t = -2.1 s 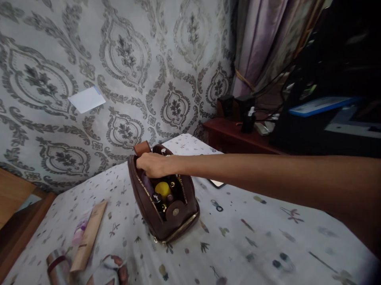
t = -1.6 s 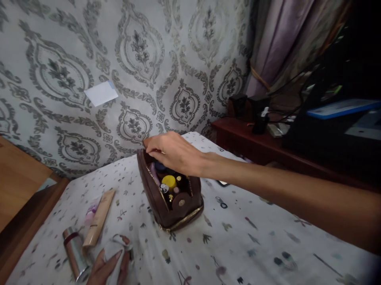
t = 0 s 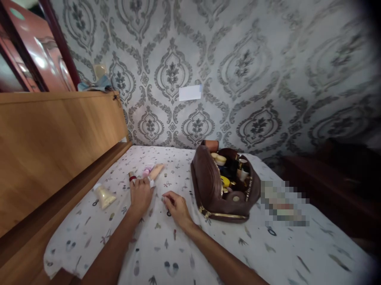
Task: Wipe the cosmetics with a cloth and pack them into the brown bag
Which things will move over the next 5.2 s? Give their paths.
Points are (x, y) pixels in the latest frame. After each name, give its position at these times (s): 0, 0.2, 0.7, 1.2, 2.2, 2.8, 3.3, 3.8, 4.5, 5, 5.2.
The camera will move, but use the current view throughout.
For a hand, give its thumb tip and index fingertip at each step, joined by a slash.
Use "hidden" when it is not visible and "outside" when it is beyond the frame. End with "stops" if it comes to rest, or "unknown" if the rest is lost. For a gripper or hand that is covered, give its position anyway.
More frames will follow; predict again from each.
peach cosmetic tube: (155, 172) (155, 172) (169, 180) (172, 186) (162, 203) (165, 197) (161, 202) (162, 204) (164, 200) (166, 195) (164, 195)
white cloth: (150, 183) (151, 183) (161, 191) (160, 195) (150, 193) (149, 191) (147, 193) (149, 197) (153, 199) (160, 204) (161, 202)
left hand: (152, 186)/(147, 180) (150, 185)/(147, 181) (163, 191)/(163, 189) (163, 188)/(162, 188) (147, 177)/(159, 184) (145, 176)/(158, 179) (146, 176)/(155, 180) (146, 176)/(153, 186) (151, 179)/(164, 188) (163, 187)/(172, 196) (167, 191)/(167, 191)
right hand: (165, 198)/(161, 199) (166, 198)/(161, 197) (170, 185)/(166, 189) (171, 187)/(170, 189) (165, 210)/(160, 201) (164, 217)/(169, 203) (159, 220)/(160, 216) (162, 223)/(163, 205) (166, 210)/(159, 207) (170, 207)/(162, 199) (166, 211)/(162, 198)

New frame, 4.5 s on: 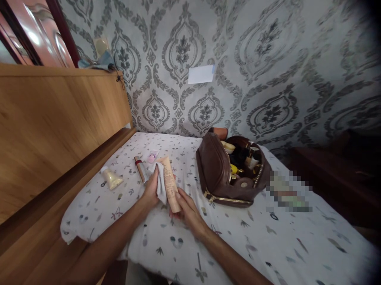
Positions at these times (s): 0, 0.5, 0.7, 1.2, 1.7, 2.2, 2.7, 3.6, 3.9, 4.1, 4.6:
peach cosmetic tube: (170, 184) (173, 179) (171, 180) (167, 181) (177, 168) (180, 166) (185, 170) (189, 168) (186, 168) (189, 170) (189, 177)
white cloth: (161, 183) (167, 187) (169, 186) (161, 184) (176, 193) (173, 192) (173, 189) (173, 184) (173, 186) (175, 186) (175, 177)
left hand: (159, 163)/(171, 173) (172, 171)/(179, 181) (175, 175)/(174, 176) (158, 163)/(169, 173) (180, 184)/(177, 181) (173, 174)/(176, 177) (171, 172)/(172, 175) (173, 174)/(173, 173) (182, 183)/(183, 173) (179, 180)/(183, 172) (174, 181)/(174, 176)
right hand: (175, 193)/(166, 190) (178, 190)/(169, 183) (174, 194)/(169, 182) (168, 200)/(172, 185) (180, 191)/(179, 181) (181, 188)/(181, 176) (180, 189)/(182, 178) (184, 186)/(186, 176) (180, 189)/(181, 177) (182, 187)/(181, 178) (191, 180)/(187, 182)

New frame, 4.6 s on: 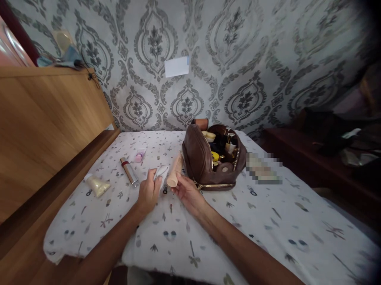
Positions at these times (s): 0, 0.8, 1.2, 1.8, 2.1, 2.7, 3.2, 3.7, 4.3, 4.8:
white cloth: (161, 173) (171, 183) (154, 176) (163, 178) (168, 179) (160, 186) (164, 183) (160, 184) (156, 183) (150, 175)
left hand: (160, 177)/(160, 172) (167, 183)/(166, 188) (156, 176)/(155, 179) (164, 180)/(164, 178) (165, 185)/(168, 180) (165, 183)/(162, 190) (168, 183)/(166, 184) (161, 178)/(161, 181) (160, 177)/(158, 183) (153, 171)/(154, 169)

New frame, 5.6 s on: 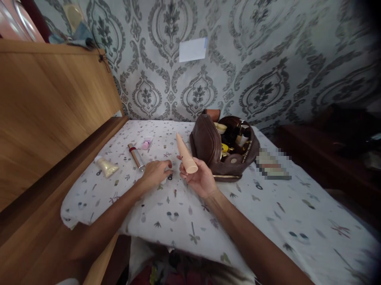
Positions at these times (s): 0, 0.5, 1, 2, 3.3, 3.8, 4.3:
peach cosmetic tube: (186, 155) (186, 155) (182, 158) (180, 156) (168, 158) (179, 170) (366, 107)
white cloth: (163, 176) (149, 183) (107, 259) (181, 178) (154, 154) (163, 154) (175, 159)
left hand: (170, 170)/(170, 168) (151, 187)/(153, 192) (136, 228)/(126, 236) (178, 182)/(185, 177) (158, 143)/(151, 142) (169, 143)/(168, 143) (184, 156)/(176, 154)
right hand: (191, 158)/(184, 157) (190, 159)/(185, 157) (187, 161)/(182, 161) (183, 163)/(180, 166) (169, 180)/(168, 164) (179, 179)/(172, 170) (362, 120)/(353, 99)

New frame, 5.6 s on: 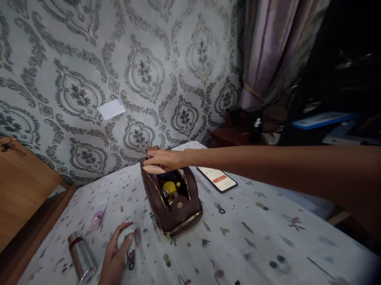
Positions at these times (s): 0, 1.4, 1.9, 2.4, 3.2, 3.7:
peach cosmetic tube: (155, 169) (157, 177) (156, 178) hidden hidden hidden
white cloth: hidden (129, 239) (130, 240) (130, 239) (129, 243) (121, 249)
right hand: (156, 170)/(150, 169) (154, 174)/(153, 173) (156, 178)/(153, 177) (150, 180)/(149, 179) (158, 167)/(159, 173) (120, 271)/(114, 261)

